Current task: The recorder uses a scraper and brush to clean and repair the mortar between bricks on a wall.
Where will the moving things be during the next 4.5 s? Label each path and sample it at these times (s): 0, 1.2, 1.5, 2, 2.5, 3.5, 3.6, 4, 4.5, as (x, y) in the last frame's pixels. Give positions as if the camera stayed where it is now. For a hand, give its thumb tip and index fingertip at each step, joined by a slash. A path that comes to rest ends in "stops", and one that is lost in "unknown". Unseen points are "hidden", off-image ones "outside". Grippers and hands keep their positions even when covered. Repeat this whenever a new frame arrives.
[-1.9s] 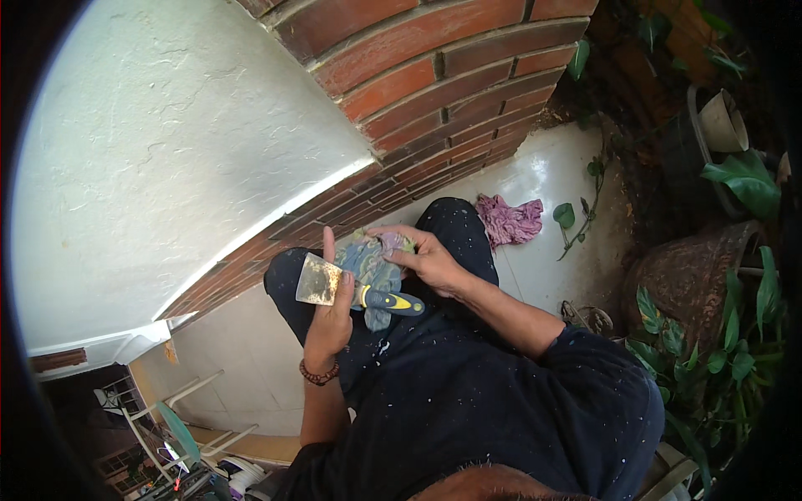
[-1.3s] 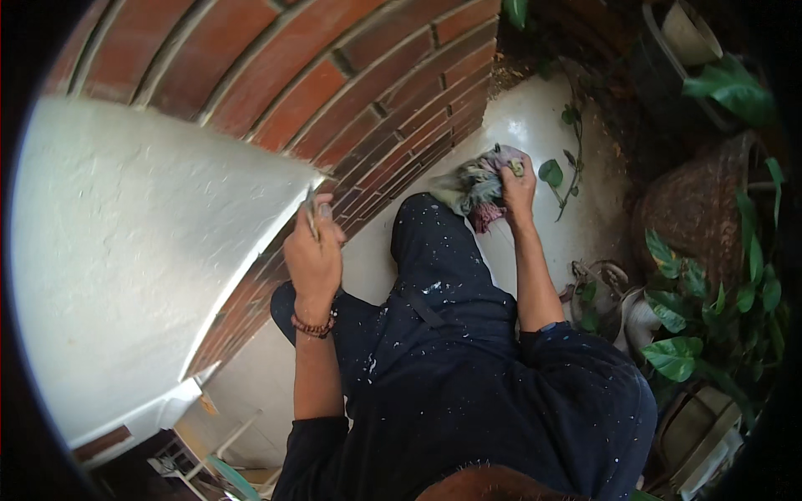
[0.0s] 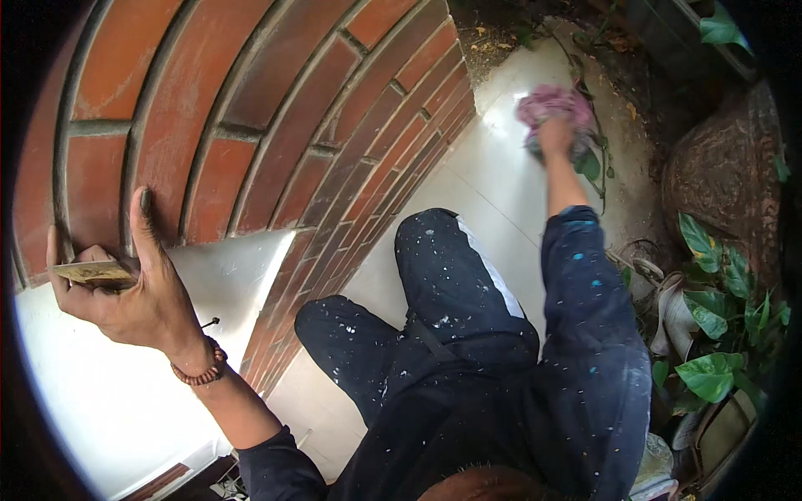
metal scraper with grey and yellow handle: (100, 272) (200, 279) (413, 202) (480, 157) (470, 140) (476, 130) (474, 137) (492, 129) (479, 133)
grey-green stained rag: (551, 145) (562, 198) stops
pink rag: (553, 110) (552, 158) stops
left hand: (138, 201)/(62, 233) (213, 244)/(209, 215) (434, 207)/(406, 190) (258, 119)/(169, 74) (261, 112)/(167, 73) (273, 102)/(176, 60) (265, 111)/(169, 73) unknown
right hand: (538, 120)/(545, 116) (518, 216)/(535, 176) (427, 265)/(425, 232) (486, 165)/(479, 160) (474, 139)/(463, 140) (482, 133)/(474, 132) (480, 137)/(470, 136) (499, 127)/(488, 128) (490, 132)/(480, 131)

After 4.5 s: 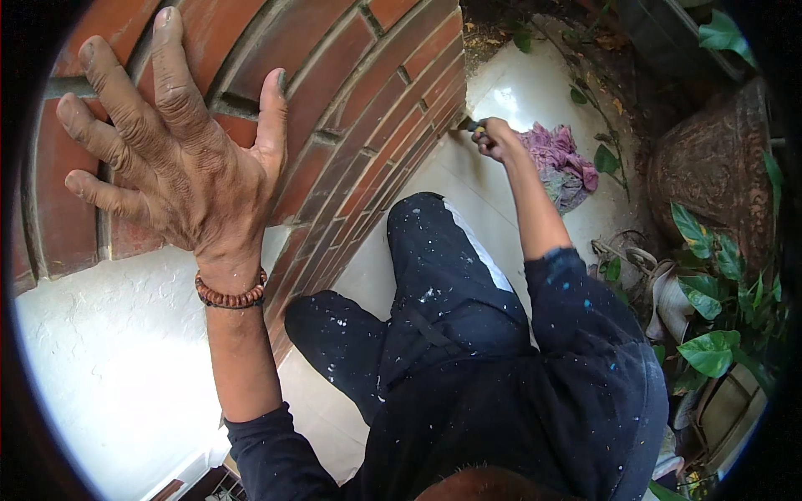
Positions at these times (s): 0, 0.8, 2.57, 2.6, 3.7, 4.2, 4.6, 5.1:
metal scraper with grey and yellow handle: (472, 127) (479, 117) (458, 138) (458, 141) (469, 150) (427, 164) (401, 234) (398, 216)
right hand: (484, 125)/(473, 124) (480, 126)/(474, 130) (457, 142)/(465, 150) (454, 142)/(462, 151) (470, 164)/(474, 155) (423, 187)/(421, 168) (395, 228)/(391, 231) (397, 227)/(403, 221)

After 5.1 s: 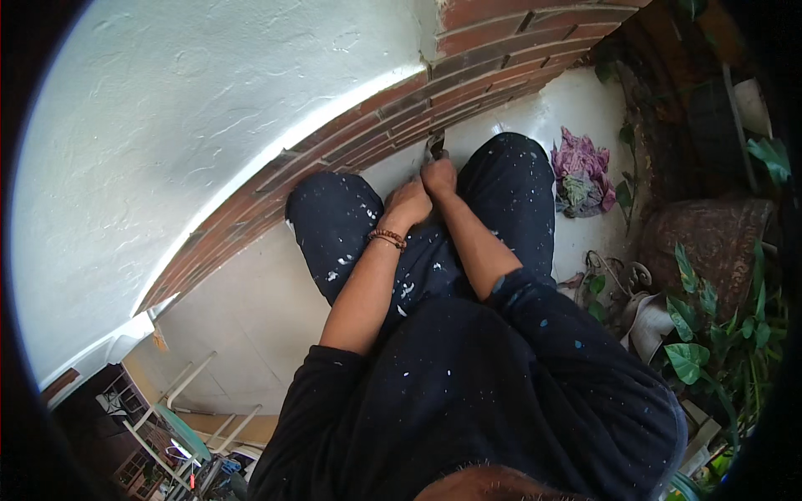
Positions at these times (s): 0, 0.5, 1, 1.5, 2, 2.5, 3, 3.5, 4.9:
metal scraper with grey and yellow handle: (436, 149) (437, 148) (437, 149) (452, 143) (544, 123) (543, 116) (533, 115) (522, 116) (533, 125)
right hand: (431, 158)/(437, 156) (431, 154)/(434, 157) (433, 154)/(426, 159) (447, 144)/(442, 144) (543, 126)/(538, 123) (504, 115)/(501, 118) (518, 117)/(511, 123) (519, 119)/(515, 130) (524, 133)/(530, 138)

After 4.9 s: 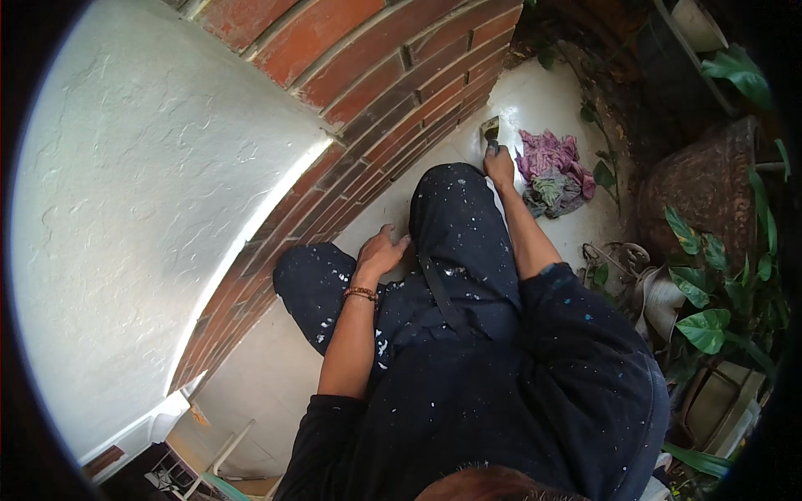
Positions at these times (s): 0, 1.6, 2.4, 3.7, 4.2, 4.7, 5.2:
metal scraper with grey and yellow handle: (493, 138) (362, 215) (380, 206) (400, 213) (383, 208) (378, 222) (357, 217)
pink rag: (550, 155) (399, 208) (462, 147) (507, 167) stops
left hand: (407, 238)/(390, 225) (375, 217)/(362, 214) (387, 222)/(382, 216) (401, 221)/(396, 221) (389, 210)/(385, 215) (385, 223)/(383, 228) (365, 220)/(356, 220)
right hand: (485, 149)/(494, 152) (494, 262)/(485, 256) (453, 200)/(451, 184) (544, 140)/(536, 129) (400, 232)/(400, 213) (401, 234)/(387, 226) (377, 228)/(361, 217)

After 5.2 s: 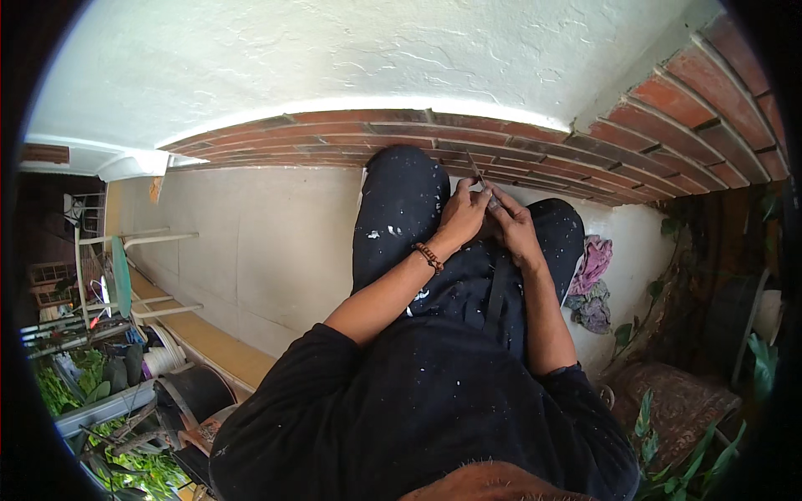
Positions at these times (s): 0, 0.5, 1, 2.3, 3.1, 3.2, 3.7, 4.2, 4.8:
metal scraper with grey and yellow handle: (482, 182) (487, 181) (485, 179) (476, 152) (496, 161) (459, 149) (620, 192) (618, 183) (627, 188)
left hand: (487, 190)/(473, 182) (492, 189)/(476, 179) (493, 190)/(480, 179) (495, 177)/(463, 146) (516, 206)/(486, 152) (492, 195)/(453, 146) (471, 201)/(474, 179) (479, 236)/(479, 216) (477, 239)/(477, 219)
right hand: (491, 205)/(486, 185) (496, 200)/(491, 182) (496, 200)/(490, 183) (502, 175)/(487, 158) (517, 183)/(503, 164) (482, 173)/(469, 156) (595, 212)/(617, 200) (592, 203)/(617, 187) (593, 205)/(617, 189)

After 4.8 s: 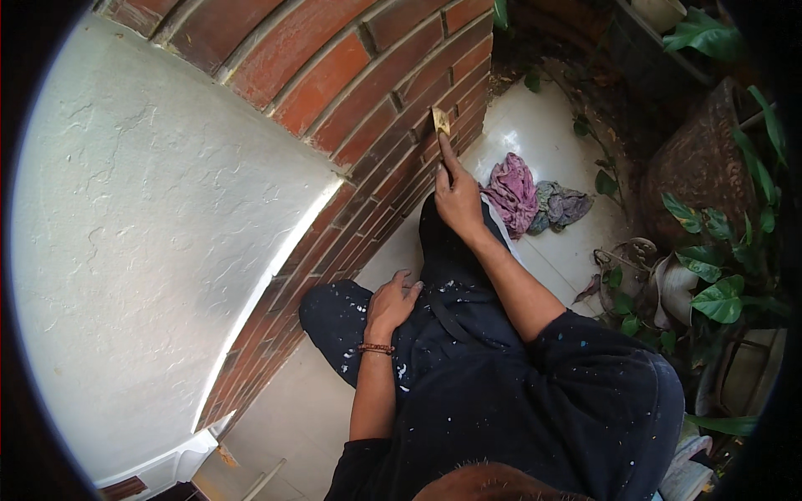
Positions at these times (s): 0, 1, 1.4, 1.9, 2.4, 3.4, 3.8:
left hand: (417, 287)/(406, 274) (405, 218)/(397, 189) (386, 133)/(390, 105) stops

